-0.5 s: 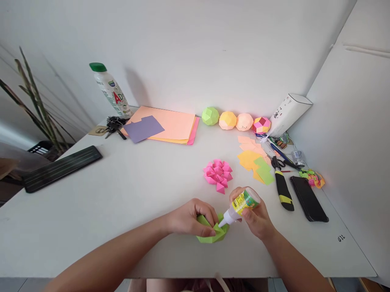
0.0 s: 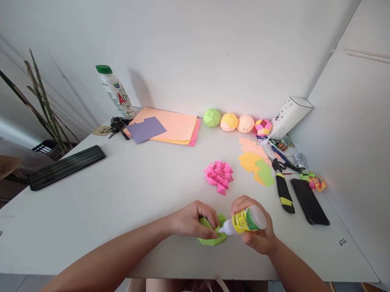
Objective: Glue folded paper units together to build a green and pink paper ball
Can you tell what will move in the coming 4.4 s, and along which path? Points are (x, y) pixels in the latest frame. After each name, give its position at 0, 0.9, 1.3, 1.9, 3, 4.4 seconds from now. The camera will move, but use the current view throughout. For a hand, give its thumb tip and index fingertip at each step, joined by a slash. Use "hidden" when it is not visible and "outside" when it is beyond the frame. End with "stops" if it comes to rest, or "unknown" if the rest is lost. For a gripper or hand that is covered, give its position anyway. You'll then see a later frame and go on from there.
small glue bottle with yellow label: (244, 221) (242, 211) (242, 213) (243, 214) (241, 211) (241, 211)
right hand: (244, 238)/(236, 213) (245, 218)/(241, 209) (245, 222)/(246, 212) (243, 222)/(249, 215) (244, 221)/(236, 207) (244, 216)/(241, 210)

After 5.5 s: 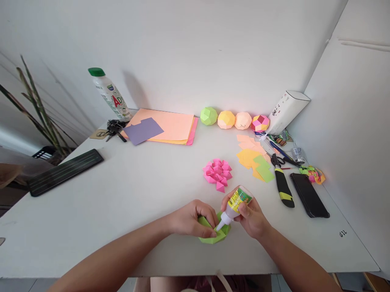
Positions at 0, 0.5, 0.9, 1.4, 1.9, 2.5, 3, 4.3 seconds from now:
small glue bottle with yellow label: (236, 204) (235, 203) (237, 203) (240, 192) (237, 185) (233, 188) (239, 184) (249, 184)
folded pink paper unit: (220, 187) (220, 187) (220, 187) (220, 187) (220, 187) (219, 189) (230, 186) (226, 197)
left hand: (216, 239)/(214, 235) (214, 238)/(213, 234) (214, 238)/(213, 234) (213, 237)/(213, 234) (213, 236)/(212, 231) (212, 235)/(211, 230) (213, 230)/(209, 227) (215, 227)/(213, 227)
right hand: (240, 203)/(231, 202) (240, 199)/(230, 201) (239, 196)/(230, 200) (247, 184)/(237, 186) (242, 175)/(235, 180) (236, 180)/(231, 181) (242, 177)/(236, 180) (253, 180)/(245, 179)

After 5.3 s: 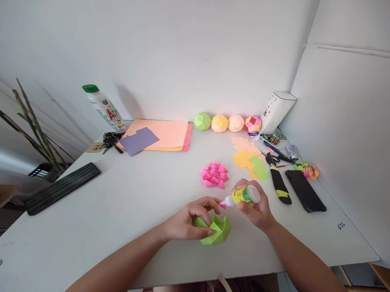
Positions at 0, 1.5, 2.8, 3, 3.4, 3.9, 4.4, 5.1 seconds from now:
small glue bottle with yellow label: (242, 196) (242, 187) (239, 191) (238, 191) (241, 186) (251, 196) (253, 195) (247, 183)
half-built green paper ball: (213, 230) (198, 216) (203, 221) (206, 226) (205, 224) (204, 222) stops
folded pink paper unit: (222, 205) (216, 191) (219, 196) (221, 195) (221, 191) (221, 190) stops
left hand: (213, 233)/(212, 236) (185, 195)/(184, 203) (191, 202)/(190, 207) (194, 207)/(194, 210) (194, 207)/(193, 210) (191, 203)/(190, 208) stops
right hand: (238, 204)/(239, 193) (251, 176)/(238, 183) (245, 179)/(233, 189) (243, 177)/(232, 188) (248, 175)/(237, 184) (249, 208)/(248, 189) (250, 207)/(249, 188) (251, 181)/(244, 178)

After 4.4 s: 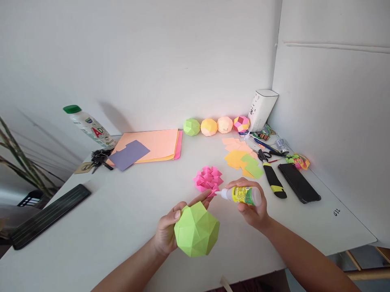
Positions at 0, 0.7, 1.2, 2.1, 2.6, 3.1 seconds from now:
small glue bottle with yellow label: (241, 195) (237, 183) (244, 171) (237, 171) (237, 170) (238, 174)
half-built green paper ball: (197, 230) (196, 227) (196, 227) (207, 237) (207, 234) (207, 232)
folded pink paper unit: (213, 193) (212, 191) (212, 191) (215, 201) stops
left hand: (182, 211)/(181, 218) (181, 211)/(179, 218) (181, 210)/(180, 216) (206, 237)/(206, 238) stops
right hand: (239, 207)/(238, 188) (241, 180)/(234, 178) (248, 172)/(244, 171) (231, 175)/(244, 179) (230, 174)/(245, 180) (231, 177)/(244, 183)

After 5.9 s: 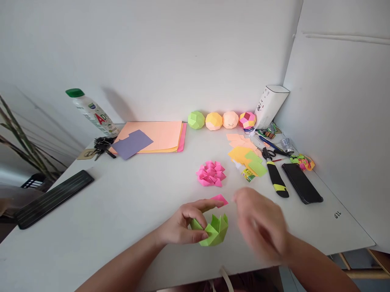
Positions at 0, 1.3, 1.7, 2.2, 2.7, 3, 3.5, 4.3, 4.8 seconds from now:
half-built green paper ball: (211, 230) (208, 222) (206, 223) (210, 196) (203, 208) stops
folded pink paper unit: (220, 200) (226, 203) (229, 208) (231, 206) (223, 224) (224, 198) (218, 204) (214, 211) (213, 211)
left hand: (208, 237)/(209, 238) (200, 212)/(197, 215) (198, 209)/(195, 213) (195, 188)/(209, 184) (200, 196)/(209, 189) (198, 199)/(205, 185) (200, 201)/(204, 184) stops

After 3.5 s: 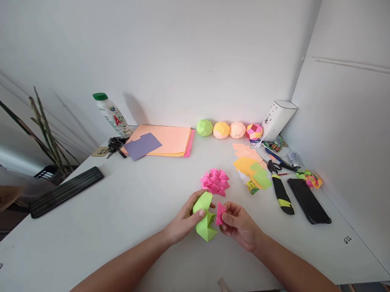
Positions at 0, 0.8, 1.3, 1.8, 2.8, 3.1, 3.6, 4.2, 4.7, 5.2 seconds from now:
folded pink paper unit: (221, 214) (217, 220) (216, 221) (214, 220) (213, 222) (212, 223) stops
right hand: (222, 214)/(226, 216) (219, 220)/(224, 222) (218, 222)/(222, 222) (216, 221)/(221, 223) (215, 223)/(221, 224) (215, 225)/(219, 224) (213, 229)/(215, 227) (214, 225)/(216, 228) stops

